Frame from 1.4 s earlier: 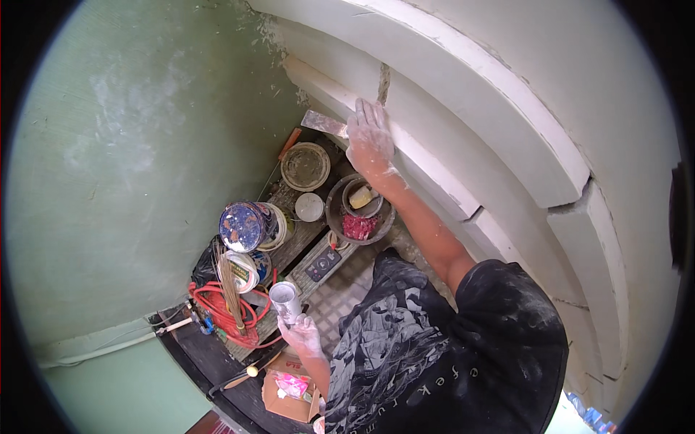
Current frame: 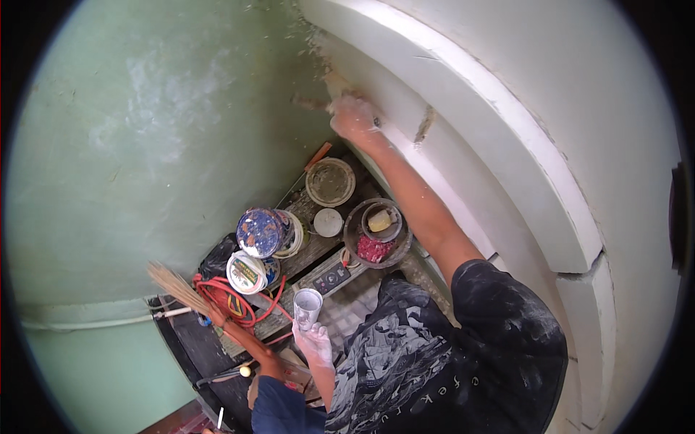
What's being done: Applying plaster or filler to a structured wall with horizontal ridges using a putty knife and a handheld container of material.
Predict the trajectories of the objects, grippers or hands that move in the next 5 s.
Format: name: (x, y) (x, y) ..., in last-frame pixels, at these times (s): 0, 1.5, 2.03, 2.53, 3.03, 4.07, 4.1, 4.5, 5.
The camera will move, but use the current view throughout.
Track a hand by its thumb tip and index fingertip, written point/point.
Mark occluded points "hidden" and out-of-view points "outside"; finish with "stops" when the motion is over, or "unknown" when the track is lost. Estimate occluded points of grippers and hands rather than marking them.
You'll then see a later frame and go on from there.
putty knife: (329, 106) (399, 236) (408, 248) (300, 258) (325, 275) (302, 305) (303, 305) (324, 312) (326, 322)
curved white plastic scoop: (307, 308) (414, 248) (435, 253) (471, 247) (401, 159) (334, 83) (335, 82) (398, 135) (484, 244)
left hand: (294, 321)/(301, 316) (402, 234)/(407, 240) (401, 236)/(416, 245) (294, 250)/(309, 252) (314, 268)/(326, 271) (292, 301)/(301, 300) (293, 301)/(303, 299) (320, 305)/(328, 309) (327, 314)/(331, 318)
right hand: (338, 116)/(335, 109) (411, 268)/(414, 242) (429, 281)/(436, 266) (467, 269)/(468, 257) (396, 191)/(394, 182) (339, 104)/(338, 102) (340, 105)/(340, 104) (401, 155)/(393, 143) (474, 272)/(478, 252)

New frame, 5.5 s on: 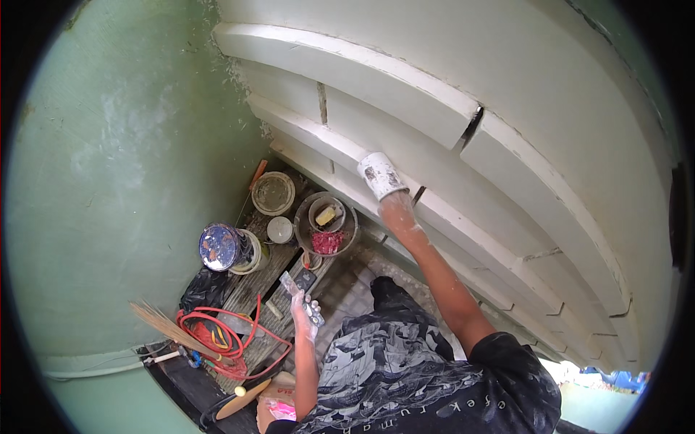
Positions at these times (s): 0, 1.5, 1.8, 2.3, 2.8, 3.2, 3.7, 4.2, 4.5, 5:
putty knife: (301, 298) (288, 318) (289, 312) (287, 309) (290, 292) (291, 296) (285, 297) (286, 321) (285, 336) (290, 326)
curved white plastic scoop: (382, 176) (259, 104) (258, 102) (323, 142) (408, 174) (446, 221) (383, 193) (304, 135) (274, 106) (263, 102)
left hand: (301, 292)/(302, 294) (286, 314)/(289, 313) (287, 311)/(290, 310) (286, 303)/(291, 308) (287, 285)/(290, 287) (288, 289)/(291, 289) (284, 292)/(285, 294) (284, 318)/(288, 319) (282, 332)/(286, 331) (286, 324)/(291, 323)
right hand: (386, 206)/(383, 197) (261, 120)/(259, 118) (260, 115)/(257, 112) (333, 160)/(324, 148) (412, 200)/(407, 187) (446, 247)/(447, 239) (393, 219)/(391, 217) (315, 152)/(311, 152) (277, 128)/(276, 127) (271, 118)/(267, 115)

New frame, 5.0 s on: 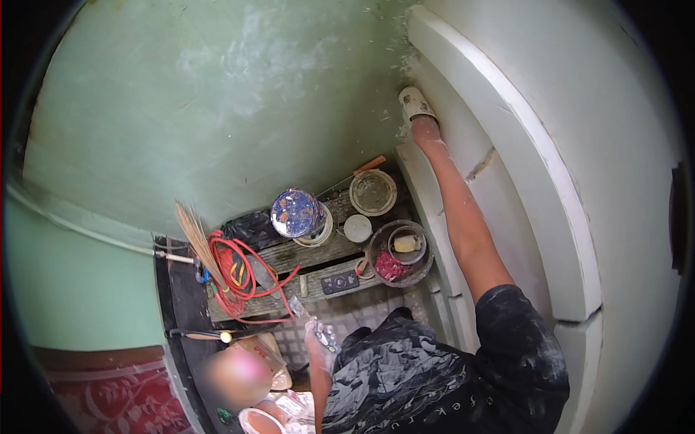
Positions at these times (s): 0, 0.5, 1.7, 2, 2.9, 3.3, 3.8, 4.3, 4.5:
putty knife: (312, 323) (314, 305) (323, 311) (319, 310) (301, 329) (304, 337) (299, 339) (351, 319) (394, 318)
curved white plastic scoop: (416, 105) (486, 254) (493, 293) (484, 250) (422, 161) (425, 110) (368, 176) (412, 348) (440, 358)
left hand: (310, 320)/(314, 321) (313, 300)/(317, 302) (324, 308)/(325, 311) (321, 308)/(324, 308) (301, 327)/(304, 327) (304, 335)/(306, 338) (313, 343)/(311, 337) (366, 337)/(360, 325) (404, 344)/(400, 335)
right hand: (415, 126)/(412, 120) (470, 282)/(476, 265) (470, 308)/(479, 294) (468, 280)/(468, 275) (430, 172)/(430, 164) (425, 133)/(423, 126) (377, 189)/(361, 180) (409, 351)/(410, 344) (434, 367)/(441, 362)

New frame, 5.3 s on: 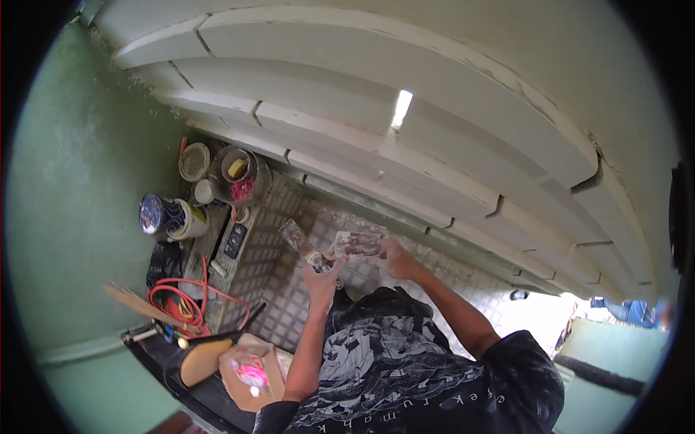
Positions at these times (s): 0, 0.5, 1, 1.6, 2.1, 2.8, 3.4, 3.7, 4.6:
putty knife: (306, 250) (356, 301) (396, 347) (452, 371) (478, 387) (496, 376) (496, 368) (493, 368) (476, 359)
curved white plastic scoop: (359, 244) (432, 270) (494, 301) (522, 217) (528, 277) (571, 244) (586, 263) (574, 260) (529, 225)
left hand: (343, 259)/(332, 264) (382, 307)/(377, 305) (418, 348)/(414, 341) (463, 362)/(456, 359) (487, 377)/(480, 374) (505, 370)/(503, 365) (506, 361)/(503, 357) (503, 361)/(499, 356) (486, 349)/(482, 344)
right hand: (365, 261)/(363, 252) (435, 284)/(439, 275) (496, 315)/(496, 301) (518, 241)/(520, 234) (534, 277)/(528, 271) (566, 269)/(564, 266) (580, 283)/(580, 280) (575, 276)/(575, 276) (536, 244)/(537, 242)

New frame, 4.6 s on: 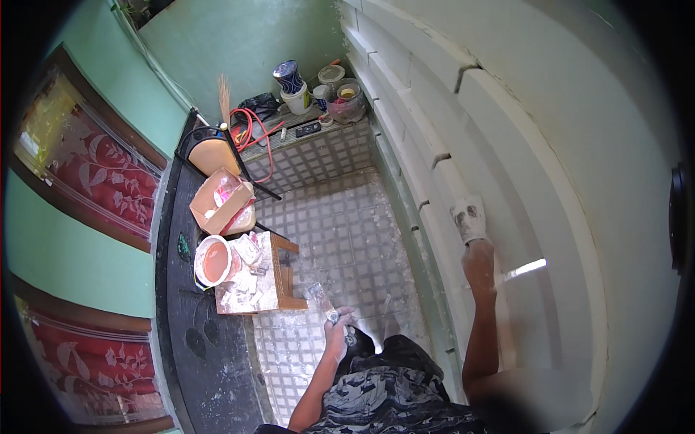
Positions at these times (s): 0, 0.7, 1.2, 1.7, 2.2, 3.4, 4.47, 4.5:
putty knife: (331, 314) (298, 227) (282, 214) (294, 223) (318, 266) (368, 382) outside outside
curved white plastic scoop: (470, 219) (429, 137) (430, 130) (426, 175) (452, 212) (470, 409) outside outside
left hand: (347, 317)/(349, 311) (311, 230)/(314, 225) (293, 216)/(295, 211) (307, 227)/(309, 222) (332, 269)/(334, 264) (381, 396)/(387, 391) (461, 433)/(481, 431) (466, 432)/(488, 432)
right hand: (468, 251)/(470, 249) (431, 167)/(428, 156) (433, 150)/(436, 140) (438, 201)/(436, 191) (464, 236)/(465, 229) (458, 415)/(470, 402) outside outside

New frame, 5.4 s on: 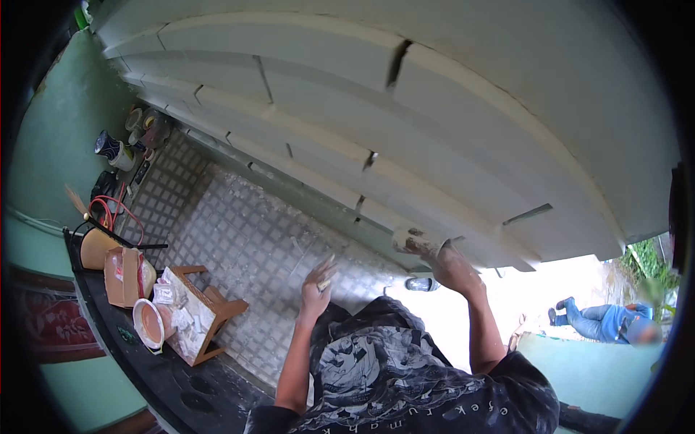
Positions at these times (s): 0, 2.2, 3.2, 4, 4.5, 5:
putty knife: (325, 283) (257, 152) (310, 160) (309, 154) (307, 156) (297, 154)
curved white plastic scoop: (418, 244) (402, 238) (471, 282) (467, 275) (459, 280) (462, 283)
left hand: (324, 282)/(331, 269) (271, 148)/(275, 149) (321, 168)/(331, 169) (322, 169)/(326, 171) (323, 170)/(327, 172) (312, 167)/(320, 170)
right hand: (436, 253)/(424, 237) (393, 246)/(406, 227) (455, 281)/(451, 281) (453, 280)/(452, 278) (452, 283)/(454, 279) (453, 286)/(450, 286)

